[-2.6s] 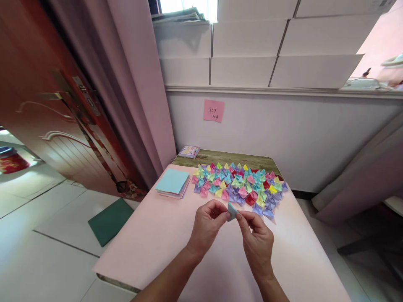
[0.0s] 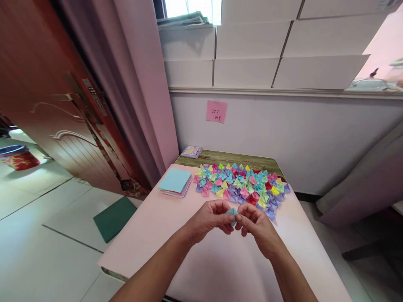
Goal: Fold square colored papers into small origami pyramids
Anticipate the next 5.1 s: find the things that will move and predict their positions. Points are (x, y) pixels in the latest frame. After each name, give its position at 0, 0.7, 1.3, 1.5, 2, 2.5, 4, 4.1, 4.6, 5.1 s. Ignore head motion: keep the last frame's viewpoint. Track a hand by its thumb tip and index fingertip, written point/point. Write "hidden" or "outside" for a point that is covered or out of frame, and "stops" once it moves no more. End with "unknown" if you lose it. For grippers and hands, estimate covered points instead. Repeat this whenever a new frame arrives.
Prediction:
small light blue origami pyramid: (232, 216) (234, 207) (235, 201) (237, 202) (235, 201) (233, 199) (239, 206) stops
left hand: (236, 218)/(233, 219) (244, 211)/(238, 202) (241, 204)/(236, 210) (242, 206)/(239, 209) (238, 203)/(236, 210) (231, 202)/(235, 208) (237, 209)/(238, 208) (239, 212)/(238, 209) (238, 208)/(235, 199) (240, 207)/(232, 195)
right hand: (237, 216)/(239, 219) (238, 205)/(238, 207) (239, 206)/(237, 194) (241, 206)/(238, 193) (240, 211)/(233, 208) (241, 212)/(232, 206) (242, 213)/(242, 211) (243, 213)/(243, 212) (242, 210)/(245, 210) (240, 210)/(246, 201)

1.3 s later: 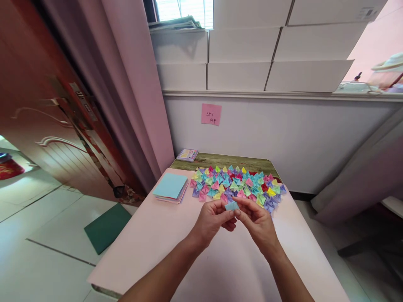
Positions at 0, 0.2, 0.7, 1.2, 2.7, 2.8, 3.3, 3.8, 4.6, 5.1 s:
small light blue origami pyramid: (232, 206) (234, 207) (232, 206) (229, 204) (236, 211) (237, 211) (235, 210) (236, 213) (224, 225) (225, 226)
left hand: (238, 210)/(233, 215) (239, 211)/(236, 214) (235, 208)/(233, 216) (227, 209)/(232, 214) (234, 215)/(235, 214) (235, 218)/(235, 215) (235, 214)/(231, 204) (237, 213)/(229, 200) (207, 223)/(207, 219) (223, 223)/(225, 224)
right hand: (236, 212)/(234, 199) (238, 211)/(235, 197) (237, 217)/(230, 214) (238, 218)/(229, 212) (239, 218)/(239, 216) (240, 218)/(240, 218) (239, 216)/(242, 215) (237, 215)/(242, 206) (240, 225)/(240, 220) (227, 222)/(226, 222)

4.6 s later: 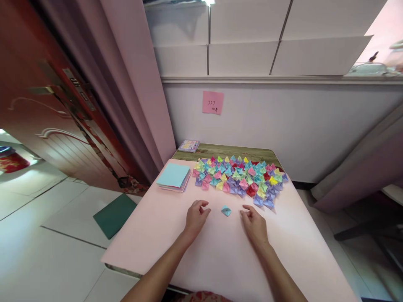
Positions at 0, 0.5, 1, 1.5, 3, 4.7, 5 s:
left hand: (209, 209)/(209, 205) (225, 210)/(227, 210) (218, 211)/(224, 210) (218, 214)/(223, 214) (222, 207)/(225, 209) (224, 216)/(227, 217) (220, 205)/(221, 198)
right hand: (242, 210)/(242, 207) (229, 208)/(228, 208) (234, 211)/(233, 213) (235, 214)/(229, 211) (231, 210)/(229, 212) (231, 217)/(229, 217) (236, 211)/(232, 209)

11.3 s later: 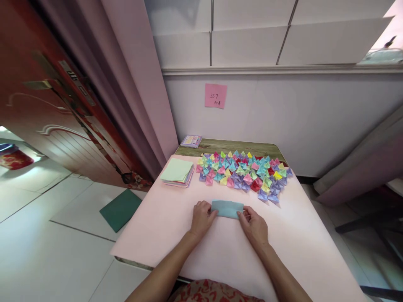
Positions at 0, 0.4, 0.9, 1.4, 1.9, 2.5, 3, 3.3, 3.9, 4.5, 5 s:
light blue square paper sheet: (227, 209) (226, 208) (225, 208) (230, 196) (236, 200) (235, 195) (237, 200) (238, 206) (242, 210) (240, 208) (239, 205)
left hand: (216, 212)/(214, 213) (214, 212)/(216, 203) (213, 211)/(211, 201) (233, 199)/(234, 198) (240, 203)/(240, 203) (241, 202)/(240, 201) (235, 202)/(233, 202) (238, 206)/(236, 204) (241, 212)/(237, 191) (236, 210)/(240, 203) (234, 206)/(235, 204)
right hand: (240, 213)/(241, 210) (235, 209)/(240, 201) (234, 208)/(238, 208) (243, 202)/(243, 193) (248, 215)/(247, 212) (248, 203)/(254, 196) (239, 212)/(238, 207) (253, 196)/(253, 187) (247, 210)/(249, 190) (251, 208)/(250, 202) (255, 198)/(244, 198)

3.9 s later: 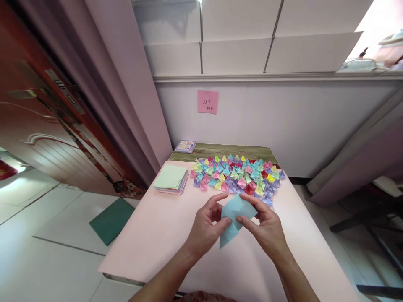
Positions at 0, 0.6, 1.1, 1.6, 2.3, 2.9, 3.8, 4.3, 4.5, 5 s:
light blue square paper sheet: (234, 217) (233, 215) (232, 212) (234, 219) (233, 218) (225, 220) (227, 224) (220, 217) (225, 221) (228, 213)
left hand: (233, 219)/(229, 197) (228, 218)/(232, 210) (226, 213)/(227, 211) (229, 215)/(232, 216) (227, 214)/(226, 216) (221, 202)/(225, 211) (226, 210)/(228, 212) (220, 206)/(221, 205) (227, 207)/(227, 209) (229, 219)/(226, 204)
right hand: (239, 216)/(242, 196) (243, 214)/(242, 209) (246, 204)/(237, 204) (238, 216)/(234, 209) (234, 218)/(233, 209) (235, 217)/(225, 210) (232, 215)/(227, 207) (239, 210)/(235, 206) (229, 210)/(231, 215) (235, 207)/(237, 212)

